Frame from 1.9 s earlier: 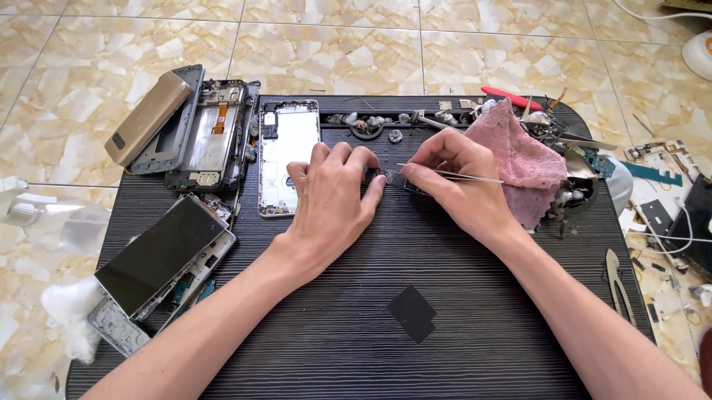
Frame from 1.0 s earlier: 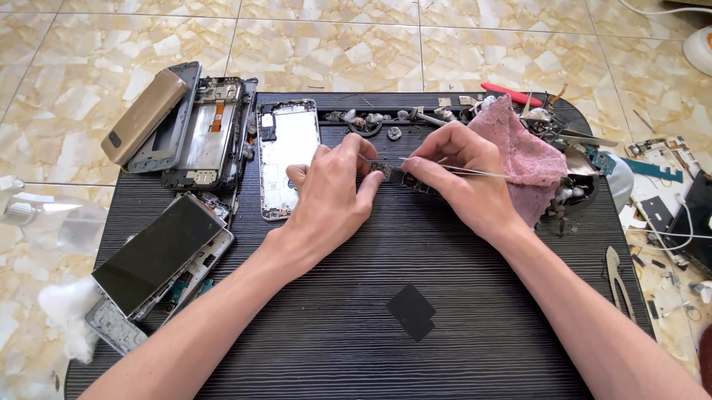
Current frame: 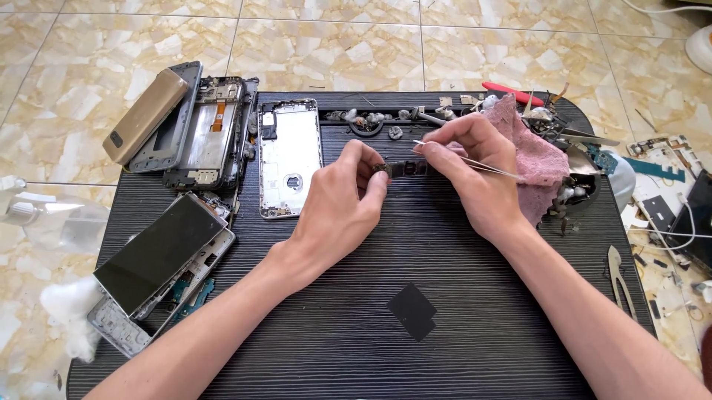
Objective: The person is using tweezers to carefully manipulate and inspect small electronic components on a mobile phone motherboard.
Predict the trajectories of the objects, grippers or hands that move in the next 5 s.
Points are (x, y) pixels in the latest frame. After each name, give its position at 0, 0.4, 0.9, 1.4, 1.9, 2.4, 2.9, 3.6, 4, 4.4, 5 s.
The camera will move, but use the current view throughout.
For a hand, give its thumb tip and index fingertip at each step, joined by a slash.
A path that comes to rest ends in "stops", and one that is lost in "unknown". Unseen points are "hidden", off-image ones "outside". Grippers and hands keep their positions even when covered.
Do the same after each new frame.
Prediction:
phone motherboard: (398, 169) (401, 177) (400, 172) (390, 164) (393, 165) (392, 162) (389, 155) (391, 161) (393, 160) (392, 165) (394, 170)
metal tweezers: (467, 161) (466, 164) (466, 163) (471, 159) (489, 147) (467, 150) (458, 154) (463, 153) (472, 149) (470, 153) (472, 146)
left hand: (379, 178)/(381, 168) (380, 150)/(379, 136) (393, 164)/(373, 127) (392, 170)/(381, 119) (397, 168)/(385, 134) (391, 163)/(397, 138) (396, 162)/(391, 134) (387, 174)/(398, 141) (386, 168)/(405, 146) (385, 172)/(408, 148) (384, 177)/(411, 155)
right hand: (424, 146)/(431, 139) (423, 165)/(429, 155) (425, 163)/(433, 157) (429, 156)/(439, 153) (434, 143)/(446, 139) (418, 153)/(439, 146) (411, 152)/(432, 150) (416, 154)/(439, 151) (423, 152)/(446, 147) (421, 155)/(445, 149) (424, 159)/(446, 150)

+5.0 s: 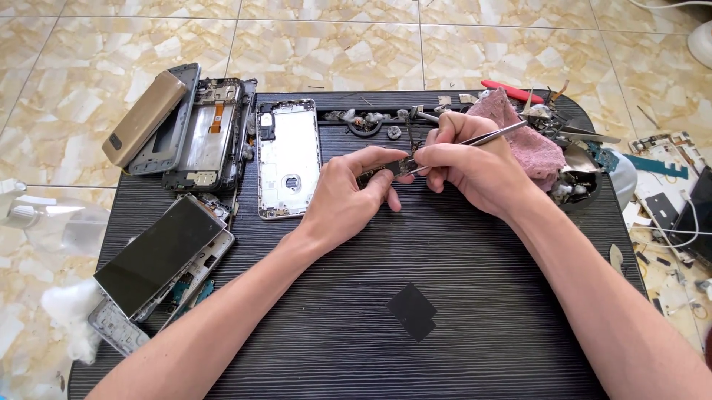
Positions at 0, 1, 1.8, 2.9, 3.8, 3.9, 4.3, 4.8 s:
left hand: (382, 176)/(408, 154) (386, 175)/(411, 153) (383, 163)/(403, 140) (383, 161)/(403, 139) (391, 166)/(406, 142) (392, 163)/(405, 139) (388, 159)/(402, 137) (403, 170)/(405, 133)
right hand: (422, 158)/(444, 148) (428, 151)/(448, 146) (424, 150)/(443, 146) (427, 148)/(444, 145) (421, 153)/(443, 147) (422, 151)/(443, 148) (427, 144)/(447, 143) (430, 142)/(451, 142)

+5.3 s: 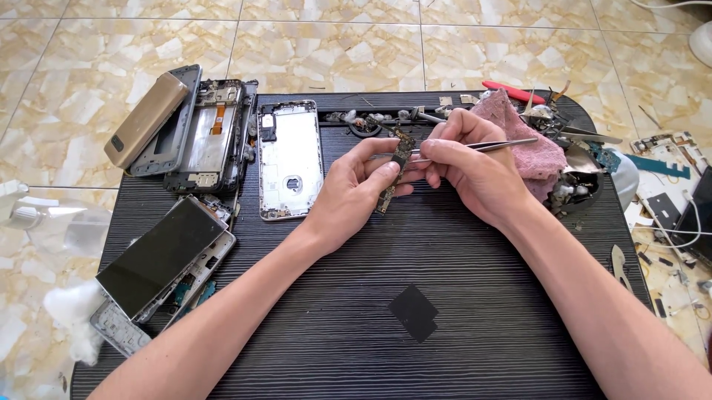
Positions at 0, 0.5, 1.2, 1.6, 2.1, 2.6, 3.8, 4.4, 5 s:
metal tweezers: (473, 147) (471, 149) (470, 149) (470, 148) (469, 150) (470, 149) (462, 139) (453, 128) (453, 130)
left hand: (392, 164)/(403, 140) (386, 160)/(400, 141) (387, 163)/(402, 144) (386, 165)/(405, 147) (386, 169)/(406, 151) (387, 167)/(407, 152) (382, 163)/(402, 149) (378, 161)/(396, 146) (376, 161)/(393, 145)
right hand: (427, 145)/(447, 147) (425, 150)/(448, 149) (424, 150)/(446, 149) (423, 151)/(444, 151) (422, 156)/(443, 154) (424, 156)/(444, 155) (416, 149)/(434, 147) (407, 142)/(425, 138) (406, 144)/(424, 139)

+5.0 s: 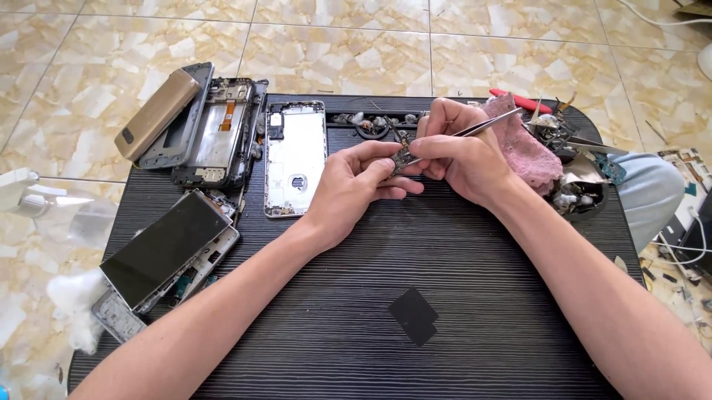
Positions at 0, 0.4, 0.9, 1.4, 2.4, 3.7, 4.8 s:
phone motherboard: (396, 161) (398, 160) (390, 167) (390, 166) (390, 167) (397, 152) (375, 134)
left hand: (386, 162)/(403, 147) (389, 161)/(402, 147) (408, 177)/(406, 148) (412, 173)/(408, 149) (412, 175)/(408, 147) (388, 148)/(397, 139) (367, 137)/(376, 126)

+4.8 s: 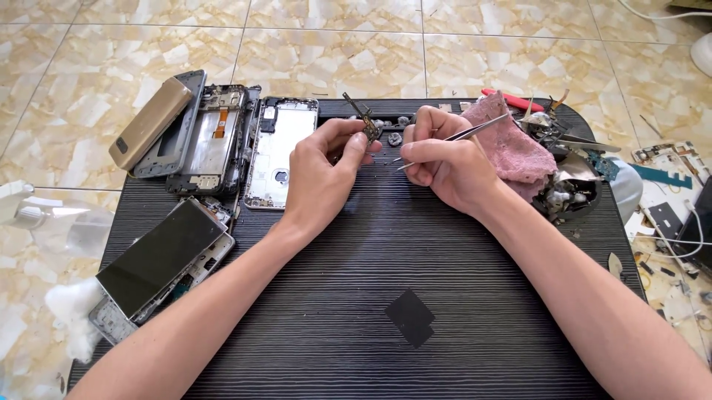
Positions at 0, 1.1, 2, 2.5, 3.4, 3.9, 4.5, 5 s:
phone motherboard: (367, 133) (382, 157) (383, 155) (382, 153) (374, 155) (374, 143) (376, 155) (384, 161)
left hand: (359, 136)/(369, 126) (375, 163)/(390, 139) (376, 160)/(390, 138) (385, 164)/(392, 141) (383, 161)/(382, 123) (369, 148)/(374, 114) (379, 160)/(360, 128) (390, 166)/(381, 122)
right hand: (405, 149)/(425, 147) (405, 148)/(426, 142) (404, 146)/(424, 141) (402, 148)/(424, 144) (399, 151)/(421, 144) (403, 136)/(404, 133) (407, 146)/(412, 137) (409, 147)/(422, 141)

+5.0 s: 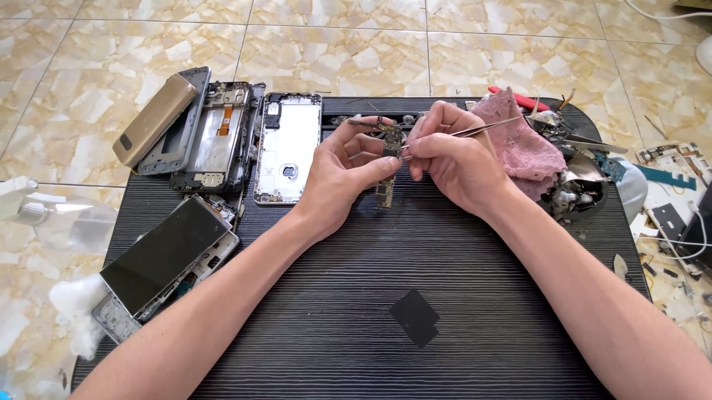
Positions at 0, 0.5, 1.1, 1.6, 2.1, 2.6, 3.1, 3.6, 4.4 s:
left hand: (395, 164)/(387, 120) (387, 152)/(380, 122) (393, 159)/(375, 115) (400, 164)/(379, 107) (403, 166)/(379, 115) (396, 165)/(374, 117) (401, 170)/(382, 120) (399, 173)/(379, 114) (398, 164)/(376, 113)

